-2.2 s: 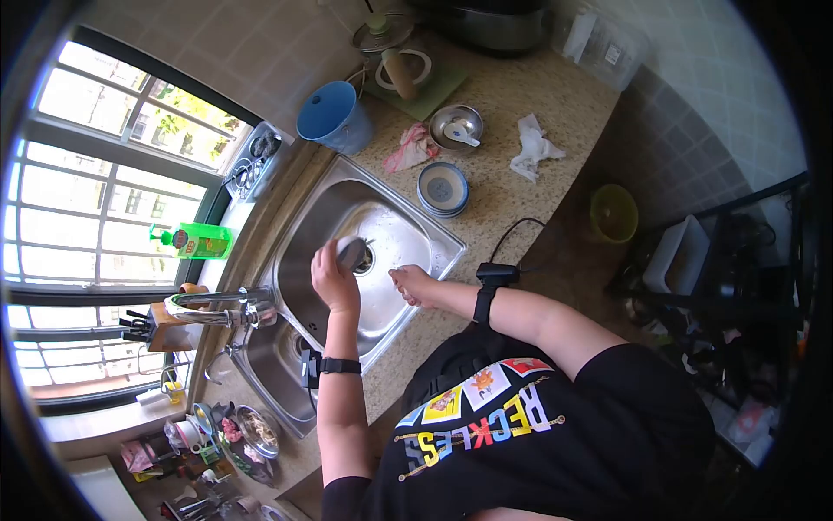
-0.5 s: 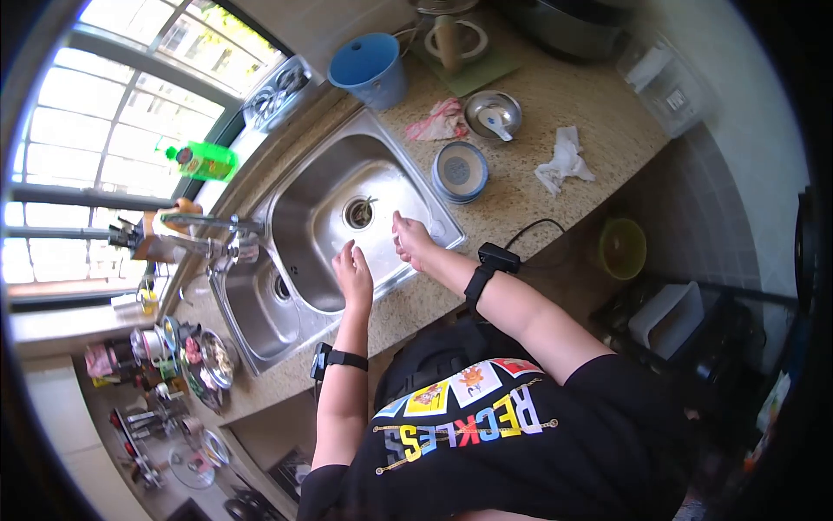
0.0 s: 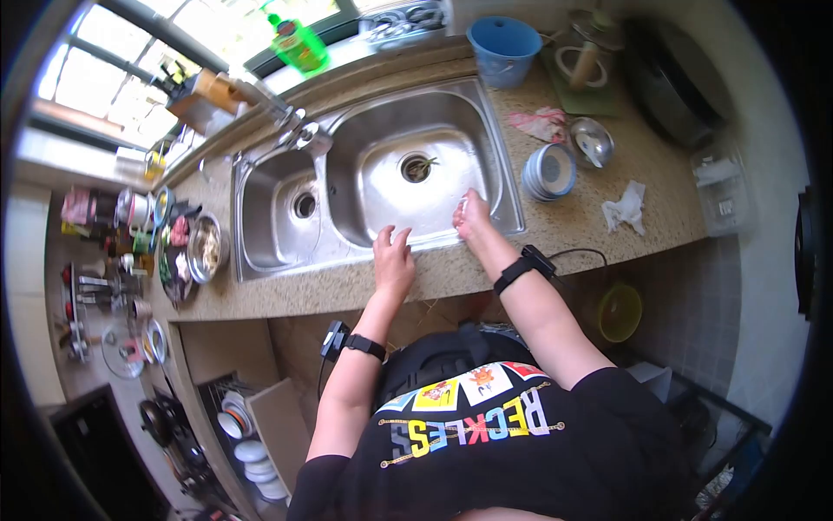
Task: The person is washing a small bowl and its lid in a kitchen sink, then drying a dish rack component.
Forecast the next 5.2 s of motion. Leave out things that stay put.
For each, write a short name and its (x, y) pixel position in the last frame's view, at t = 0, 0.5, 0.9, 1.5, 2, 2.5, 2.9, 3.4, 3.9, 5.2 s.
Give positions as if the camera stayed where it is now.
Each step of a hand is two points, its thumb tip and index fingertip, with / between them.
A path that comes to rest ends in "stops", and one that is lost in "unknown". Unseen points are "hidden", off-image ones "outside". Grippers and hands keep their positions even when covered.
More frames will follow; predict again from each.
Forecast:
crumpled white paper towel: (463, 207) (310, 341) (279, 451) (265, 472) (259, 447) hidden hidden hidden hidden hidden
left hand: (407, 244)/(408, 226) (311, 346)/(302, 329) (271, 451)/(270, 447) (261, 475)/(262, 473) (257, 463)/(257, 462) (268, 454)/(270, 452) (279, 445)/(283, 440) (278, 446)/(281, 441) (277, 445)/(283, 440) (270, 451)/(279, 448)
right hand: (468, 187)/(464, 195) (309, 341)/(299, 327) (270, 445)/(270, 440) (257, 465)/(257, 463) (255, 445)/(256, 442) (274, 399)/(275, 396) (287, 435)/(288, 432) (271, 398)/(273, 395) (285, 434)/(286, 432) (278, 406)/(279, 403)

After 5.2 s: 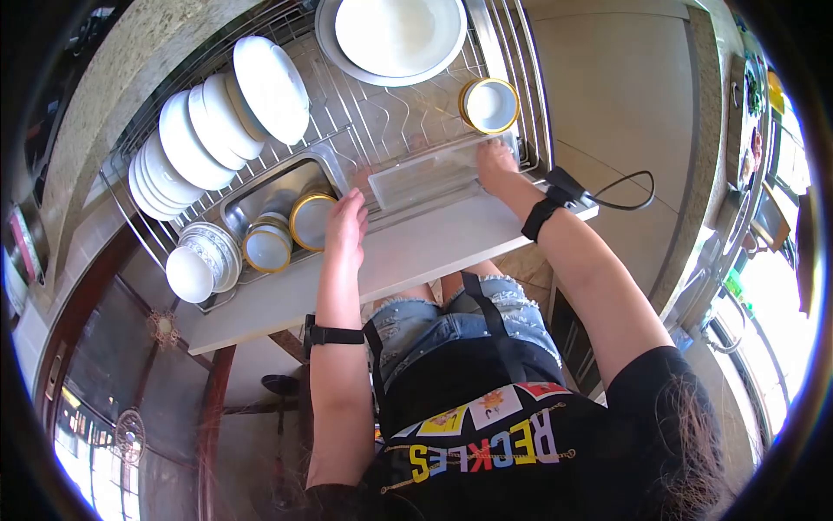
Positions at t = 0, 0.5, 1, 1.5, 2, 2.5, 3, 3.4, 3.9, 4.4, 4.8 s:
crumpled white paper towel: hidden (412, 178) (404, 192) (394, 208) (510, 163) (517, 154) (600, 197) (607, 215) (610, 222) (584, 188) (568, 187)
left hand: (361, 189)/(357, 186) (369, 182)/(374, 181) (382, 184)/(384, 185) (371, 179)/(362, 173) (482, 138)/(495, 139) (500, 128)/(506, 134) (437, 115)/(439, 115) (363, 452)/(353, 450) (364, 457)/(355, 458) (368, 447)/(356, 446) (406, 218)/(404, 209)
right hand: (479, 163)/(478, 155) (389, 211)/(383, 196) (499, 168)/(494, 156) (405, 203)/(401, 200) (539, 149)/(514, 140) (521, 154)/(513, 140) (608, 200)/(602, 185) (616, 219)/(611, 205) (620, 228)/(616, 211) (599, 197)/(590, 177) (581, 197)/(574, 177)

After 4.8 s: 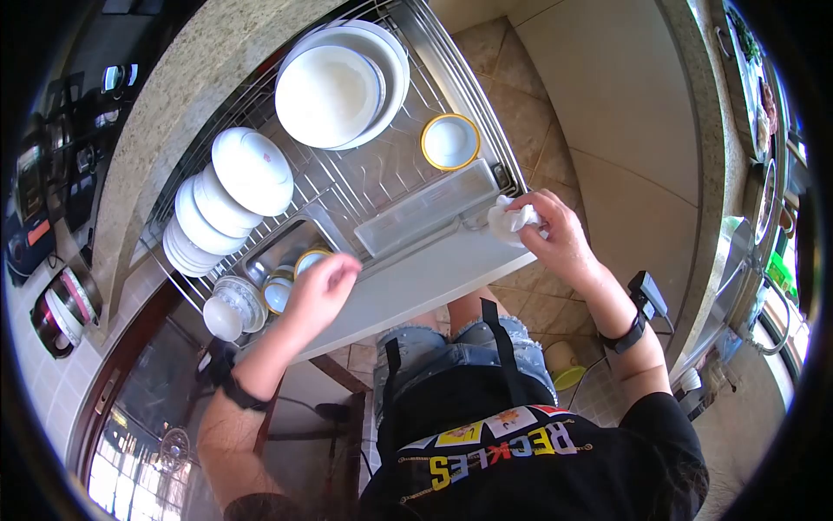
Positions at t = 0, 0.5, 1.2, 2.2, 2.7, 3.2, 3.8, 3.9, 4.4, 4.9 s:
crumpled white paper towel: (512, 220) (506, 205) hidden (421, 180) (383, 186) (452, 155) (378, 227) (392, 216) (449, 148) (390, 22)
stack of small gold-rimmed bowls: (450, 142) (453, 139) (385, 169) (353, 209) (329, 218) (307, 223) (303, 226) (308, 226) (345, 223) (364, 221)
left hand: (355, 273)/(356, 265) (450, 141)/(423, 120) (376, 168)/(374, 159) (340, 213)/(340, 198) (318, 220)/(314, 205) (298, 227)/(299, 212) (295, 231)/(293, 215) (299, 231)/(296, 214) (331, 224)/(331, 211) (348, 223)/(346, 210)
right hand: (529, 228)/(517, 207) (521, 211)/(515, 193) (467, 164)/(459, 154) (436, 186)/(430, 183) (384, 214)/(380, 213) (460, 174)/(453, 168) (401, 239)/(394, 234) (412, 224)/(407, 220) (467, 146)/(464, 141) (395, 24)/(390, 8)

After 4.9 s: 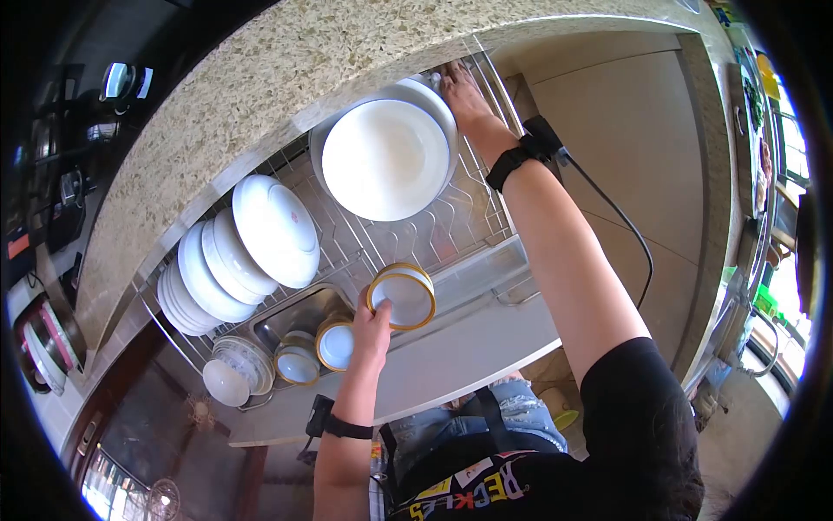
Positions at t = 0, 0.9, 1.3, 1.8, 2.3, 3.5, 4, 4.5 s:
crumpled white paper towel: (440, 78) (510, 208) (461, 265) (442, 279) (439, 272) (509, 219) (472, 174) hidden
stack of small gold-rimmed bowls: (401, 297) (398, 304) (382, 309) (396, 308) (403, 306) (370, 303) (375, 299) (377, 300)
left hand: (385, 299)/(380, 284) (383, 309)/(378, 291) (370, 313)/(369, 294) (390, 311)/(391, 290) (396, 311)/(398, 289) (359, 305)/(358, 289) (365, 300)/(362, 284) (366, 304)/(361, 286)
right hand: (445, 82)/(441, 62) (507, 227)/(512, 213) (482, 242)/(473, 237) (434, 283)/(431, 268) (439, 286)/(433, 280) (507, 213)/(511, 210) (483, 180)/(482, 169) (482, 207)/(482, 206)

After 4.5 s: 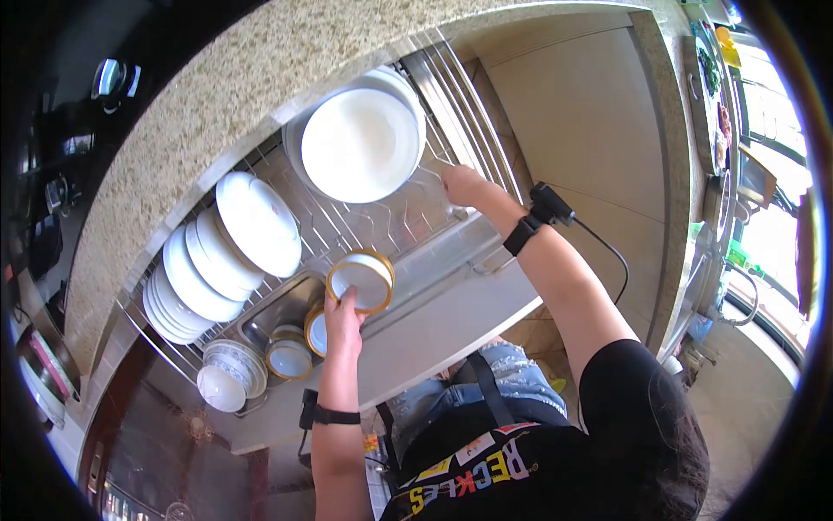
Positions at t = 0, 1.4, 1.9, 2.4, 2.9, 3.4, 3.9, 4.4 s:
crumpled white paper towel: hidden (428, 151) (456, 184) (412, 239) (447, 247) (418, 241) (387, 234) (384, 241)
stack of small gold-rimmed bowls: (361, 281) (367, 270) (353, 288) (355, 300) (378, 281) (409, 277) (405, 267) (421, 260)
left hand: (351, 286)/(344, 270) (359, 272)/(352, 258) (344, 291)/(336, 276) (345, 305)/(337, 288) (370, 284)/(363, 265) (399, 274)/(399, 255) (402, 261)/(395, 237) (405, 262)/(400, 243)
right hand: (451, 184)/(450, 183) (434, 157)/(432, 152) (416, 193)/(416, 188) (419, 240)/(414, 235) (454, 241)/(444, 242) (418, 275)/(396, 255) (438, 228)/(425, 220) (440, 250)/(426, 216)

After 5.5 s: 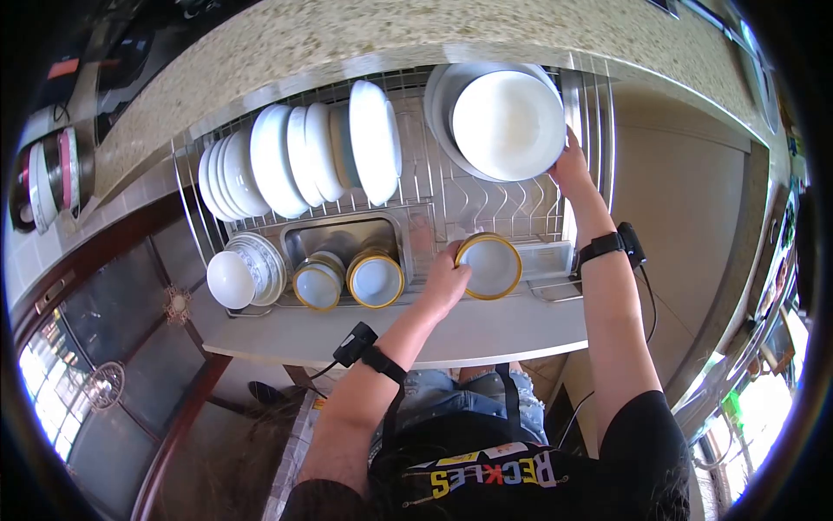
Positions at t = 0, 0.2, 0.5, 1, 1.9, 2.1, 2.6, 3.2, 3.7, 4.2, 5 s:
crumpled white paper towel: (456, 233) (449, 238) (446, 241) hidden hidden (491, 241) (489, 245) (478, 242) (479, 249) (461, 286) hidden
stack of small gold-rimmed bowls: (488, 266) (479, 270) (473, 273) (475, 271) (510, 260) (543, 240) (567, 94) (555, 89) stops
stack of large white bowls: (502, 122) (506, 123) (491, 131) (472, 135) stops
left hand: (465, 265)/(470, 245) (458, 267)/(465, 248) (455, 269)/(461, 247) (455, 270)/(461, 248) (496, 262)/(489, 238) (521, 263)/(501, 235) (491, 259)/(486, 241) (482, 255)/(478, 237) (479, 259)/(480, 249) (468, 307)/(468, 299) (454, 314)/(453, 301)
right hand: (549, 144)/(560, 125) (543, 145)/(549, 125) (516, 165)/(531, 147) (491, 186)/(509, 169) (514, 248)/(513, 227) (538, 233)/(538, 220) (565, 102)/(559, 98) (567, 85)/(571, 93) (577, 118)/(571, 128) (419, 263)/(412, 246) (373, 256)/(355, 254)

